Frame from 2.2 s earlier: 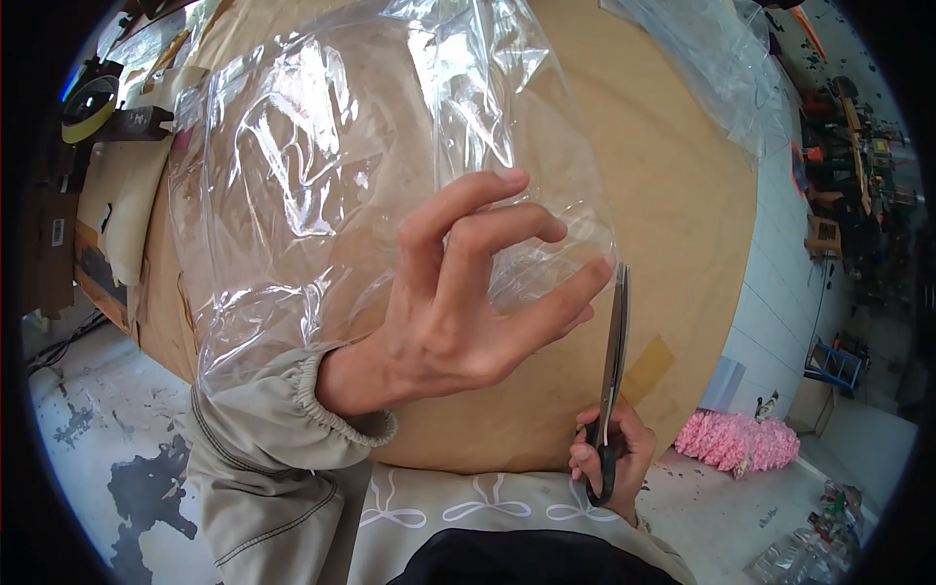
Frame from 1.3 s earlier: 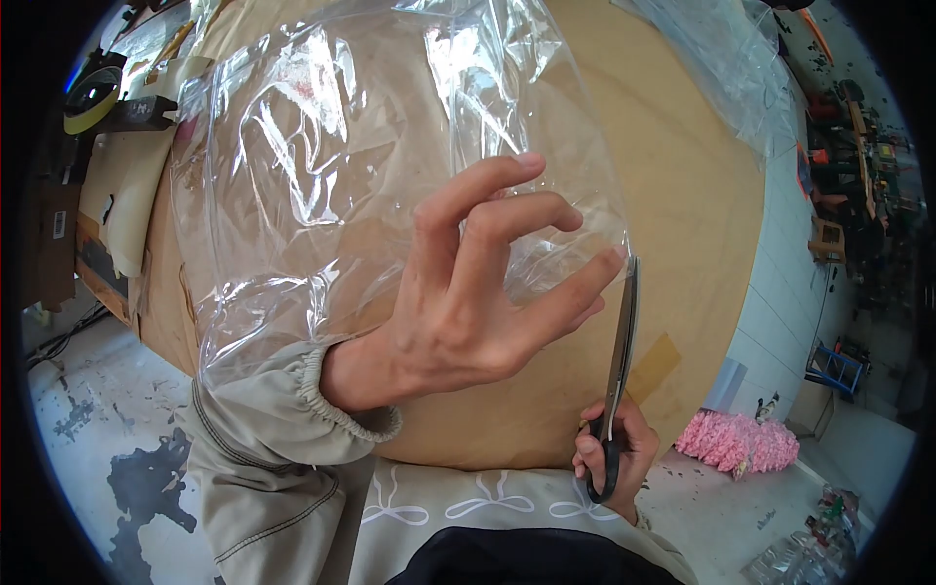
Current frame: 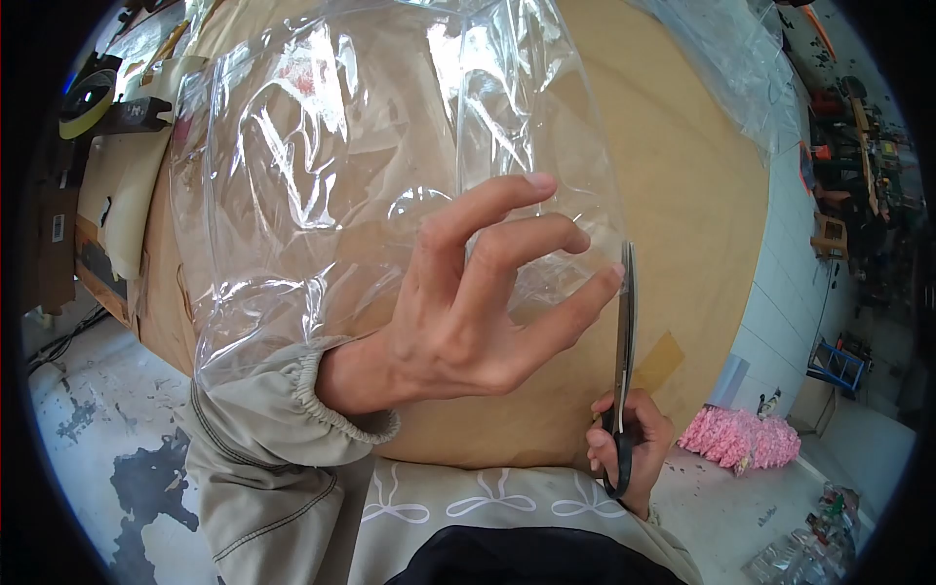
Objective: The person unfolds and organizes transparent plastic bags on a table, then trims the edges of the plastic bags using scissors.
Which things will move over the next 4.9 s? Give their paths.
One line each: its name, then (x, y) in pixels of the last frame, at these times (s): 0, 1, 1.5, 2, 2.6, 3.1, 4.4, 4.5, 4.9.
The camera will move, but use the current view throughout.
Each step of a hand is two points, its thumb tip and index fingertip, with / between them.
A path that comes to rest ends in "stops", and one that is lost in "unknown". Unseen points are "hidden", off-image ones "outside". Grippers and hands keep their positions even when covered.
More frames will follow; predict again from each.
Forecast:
clear plastic bag: (388, 178) (381, 195) (397, 197) (400, 202) (377, 257) (349, 272) (396, 247) (399, 244) (378, 158)
black-handled scissors: (622, 392) (682, 291) (707, 306) stops
left hand: (546, 290)/(597, 277) (512, 382)/(551, 359) (513, 420)/(562, 400) (538, 389)/(561, 376) (443, 458)/(478, 449) (465, 474)/(507, 453) (552, 109)/(555, 77) (554, 93)/(557, 61) unknown
right hand: (579, 430)/(597, 406) (656, 356)/(671, 323) (587, 407)/(583, 401) (600, 350)/(625, 369) (813, 151)/(816, 159) (732, 234)/(739, 228) (592, 148)/(574, 149) (596, 149)/(580, 148) (696, 268)/(719, 234)

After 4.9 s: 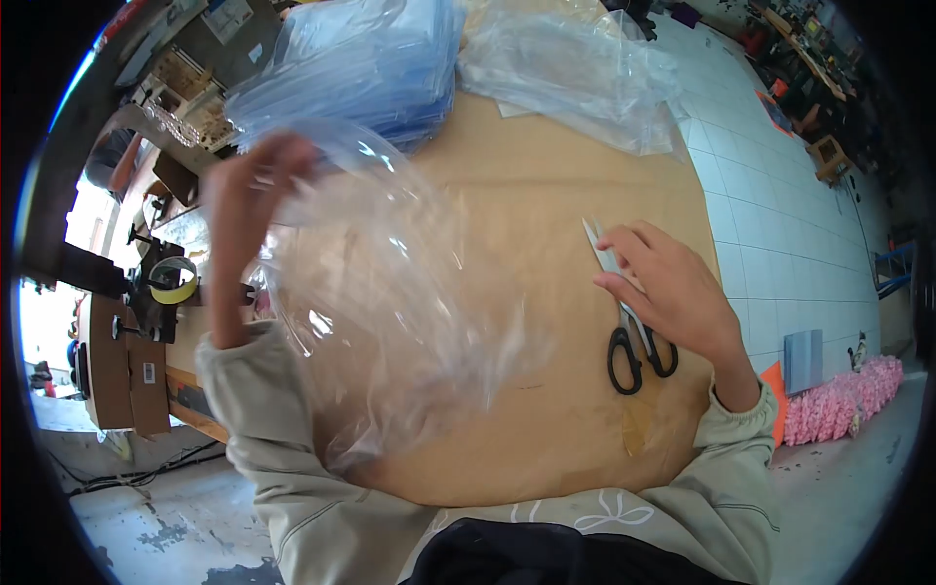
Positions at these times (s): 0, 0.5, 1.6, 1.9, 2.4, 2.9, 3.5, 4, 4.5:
clear plastic bag: (392, 300) (221, 364) (375, 283) (375, 283) (382, 292) (372, 289) (379, 281) stops
black-handled scissors: (627, 310) (627, 302) (561, 242) (535, 262) (555, 258) (561, 293) (599, 364) (603, 364) (610, 365)
left hand: (299, 150)/(307, 149) (343, 372)/(325, 328) (505, 335)/(513, 284) (514, 336)/(505, 268) (527, 341)/(535, 303) (509, 271)/(509, 273) (516, 286)/(520, 271) stops
right hand: (603, 283)/(613, 251) (623, 354)/(634, 309) (543, 302)/(562, 257) (529, 312)/(541, 267) (543, 302)/(555, 263) (574, 344)/(559, 316) (584, 413)/(597, 382) (582, 411)/(600, 378) (585, 410)/(605, 376)

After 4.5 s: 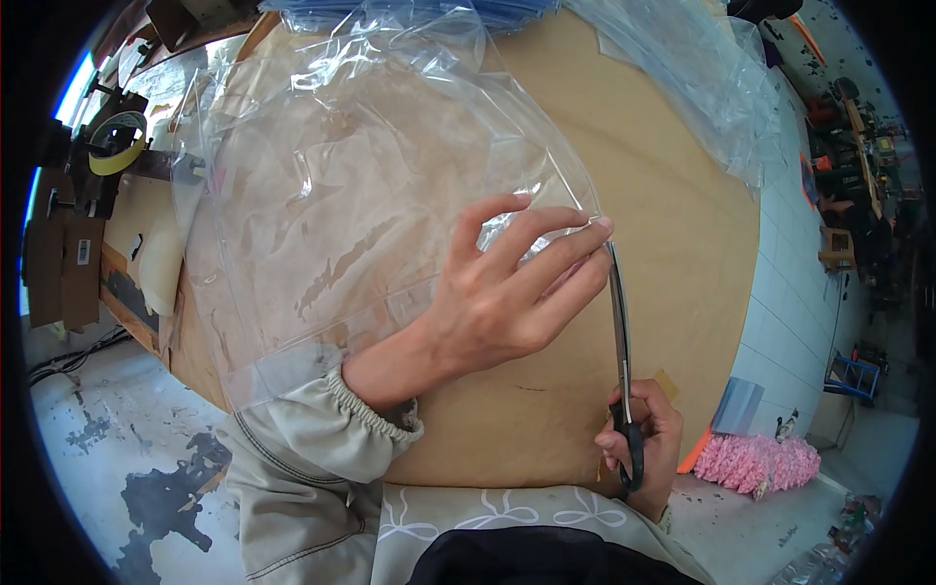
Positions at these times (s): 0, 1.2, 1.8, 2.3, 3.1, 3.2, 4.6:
clear plastic bag: (380, 202) (371, 207) (372, 204) (379, 207) (380, 207) (376, 205) (371, 290)
black-handled scissors: (626, 392) (604, 404) (616, 373) (618, 364) (619, 361) (632, 364) (642, 323)
left hand: (576, 268)/(587, 257) (577, 270)/(573, 283) (574, 281)/(577, 283) (577, 293)/(583, 295) (577, 285)/(579, 292) (572, 280)/(576, 288) (488, 440)/(493, 398)
right hand: (586, 435)/(614, 399) (588, 473)/(582, 418) (579, 438)/(598, 391) (585, 430)/(602, 376) (582, 427)/(602, 377) (598, 429)/(618, 376) (632, 363)/(635, 367)

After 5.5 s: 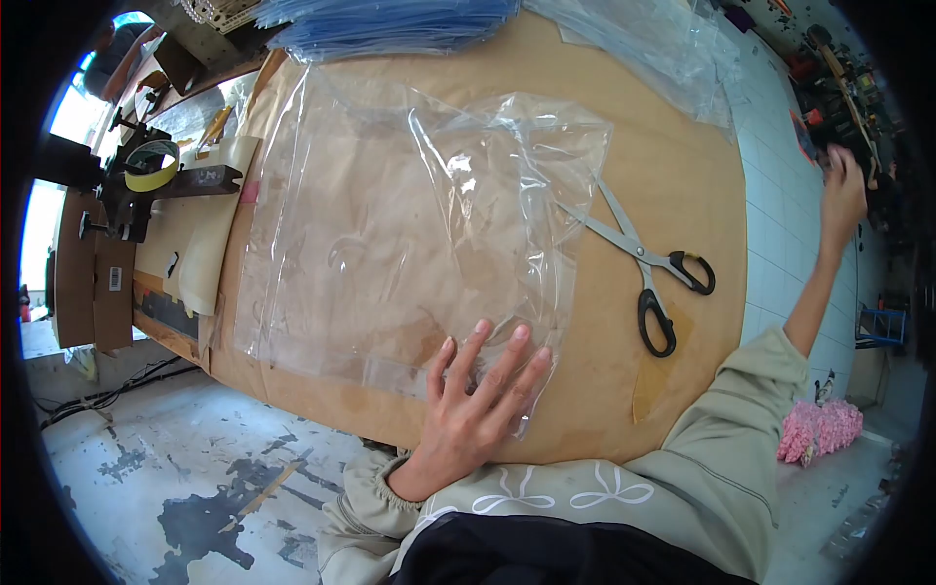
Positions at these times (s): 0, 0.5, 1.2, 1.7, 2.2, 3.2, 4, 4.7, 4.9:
clear plastic bag: (417, 249) (384, 236) (436, 253) (449, 248) (453, 243) (490, 238) (483, 258) (472, 255) (460, 254)
left hand: (518, 394)/(538, 354) (362, 427)/(365, 361) (334, 410)/(345, 337) (336, 408)/(338, 330) (339, 403)/(336, 337) (419, 384)/(419, 307) (479, 483)/(416, 396) (586, 399)/(591, 316) (585, 396)/(602, 352)
right hand: (834, 154)/(834, 149) (636, 205)/(617, 182) (602, 103)/(602, 122) (628, 113)/(649, 146) (645, 162)/(636, 164) (587, 294)/(602, 301) (536, 397)/(542, 389) (619, 380)/(618, 372) (611, 388)/(621, 384)

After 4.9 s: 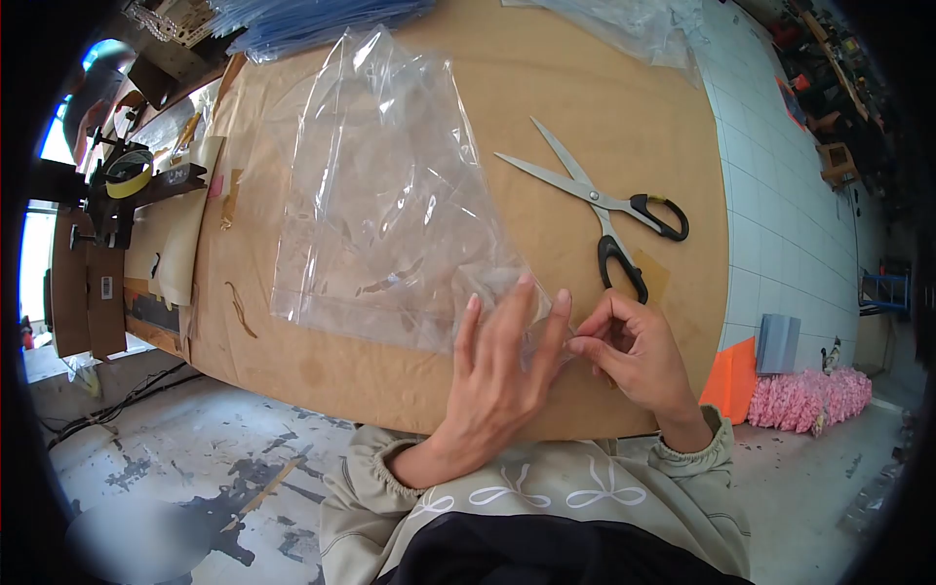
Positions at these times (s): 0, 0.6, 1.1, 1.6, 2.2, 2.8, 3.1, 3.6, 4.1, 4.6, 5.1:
black-handled scissors: (598, 199) (647, 281) (601, 423) (604, 425) (601, 419) (600, 420) (597, 421) (577, 420) stops
left hand: (548, 357)/(554, 302) (539, 370)/(546, 342) (522, 373)/(544, 346) (517, 371)/(543, 349) (520, 363)/(553, 347) (521, 367)/(548, 347) (519, 363)/(551, 350) (524, 392)/(533, 399) (524, 388)/(529, 396) (529, 386)/(520, 407) (530, 387)/(519, 409)
right hand: (572, 345)/(584, 340) (667, 336)/(663, 292) (599, 480)/(599, 451) (593, 484)/(601, 451) (593, 474)/(600, 449) (585, 473)/(596, 447) (581, 477)/(592, 447) (566, 485)/(567, 443) (560, 486)/(566, 443) stops

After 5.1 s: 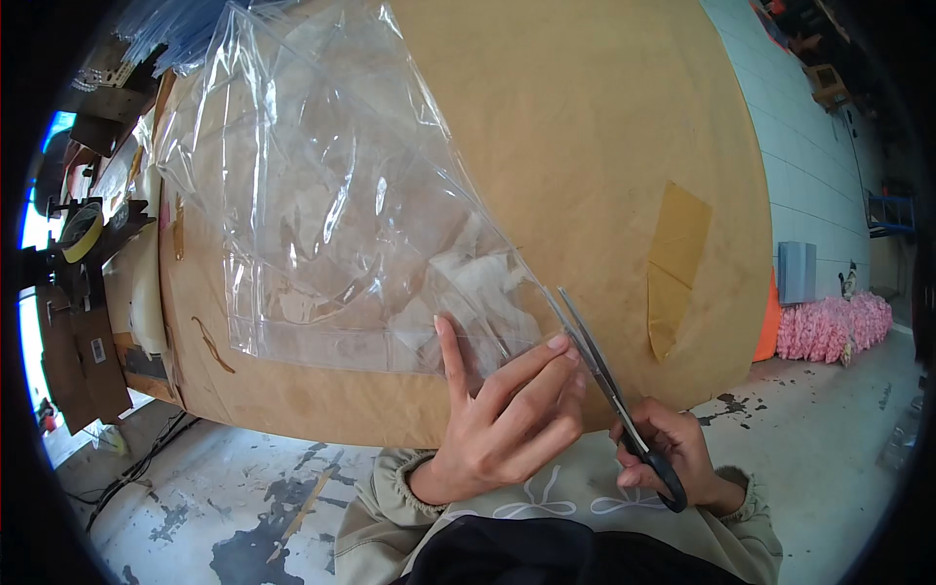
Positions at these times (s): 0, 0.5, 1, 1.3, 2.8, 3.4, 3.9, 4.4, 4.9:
clear plastic bag: (348, 205) (348, 203) (346, 206) (319, 229) (362, 201) (408, 187) (402, 201) (368, 336) (337, 226)
black-handled scissors: (620, 409) (621, 410) (651, 397) (685, 239) (631, 235) (631, 235) (631, 235) (631, 235) (647, 194)
left hand: (560, 381)/(550, 412) (561, 384)/(550, 412) (538, 388)/(546, 394) (484, 396)/(474, 395) (455, 431)/(442, 445) (469, 436)/(447, 449) (505, 439)/(460, 447) (417, 243)/(401, 182) (325, 68)/(332, 72)
right hand: (605, 489)/(614, 436) (603, 487)/(615, 434) (632, 477)/(641, 420) (694, 323)/(724, 273) unknown

